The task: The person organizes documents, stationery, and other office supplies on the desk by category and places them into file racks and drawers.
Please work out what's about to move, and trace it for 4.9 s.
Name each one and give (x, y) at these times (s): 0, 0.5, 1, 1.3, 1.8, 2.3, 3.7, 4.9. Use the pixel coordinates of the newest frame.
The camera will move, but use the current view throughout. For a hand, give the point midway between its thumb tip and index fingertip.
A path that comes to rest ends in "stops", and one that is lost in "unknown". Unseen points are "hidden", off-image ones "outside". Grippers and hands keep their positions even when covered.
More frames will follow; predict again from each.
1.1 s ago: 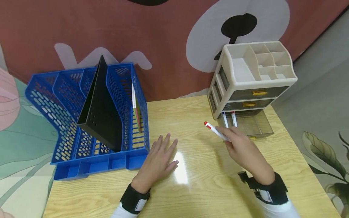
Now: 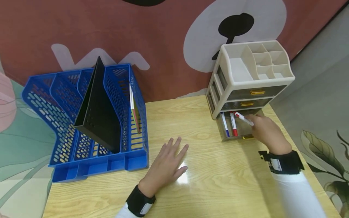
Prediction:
translucent gray drawer with gold handle: (245, 126) (245, 126) (245, 126) (245, 126) (245, 126) (245, 126) (246, 124) (241, 114)
right hand: (251, 122) (248, 120) (243, 120) (244, 121) (250, 122) (261, 130) (252, 134) (246, 116)

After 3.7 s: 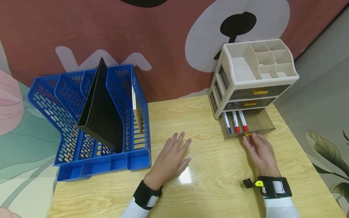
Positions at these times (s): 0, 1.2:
translucent gray drawer with gold handle: (248, 124) (244, 114)
left hand: (192, 150) (181, 151)
right hand: (255, 134) (249, 116)

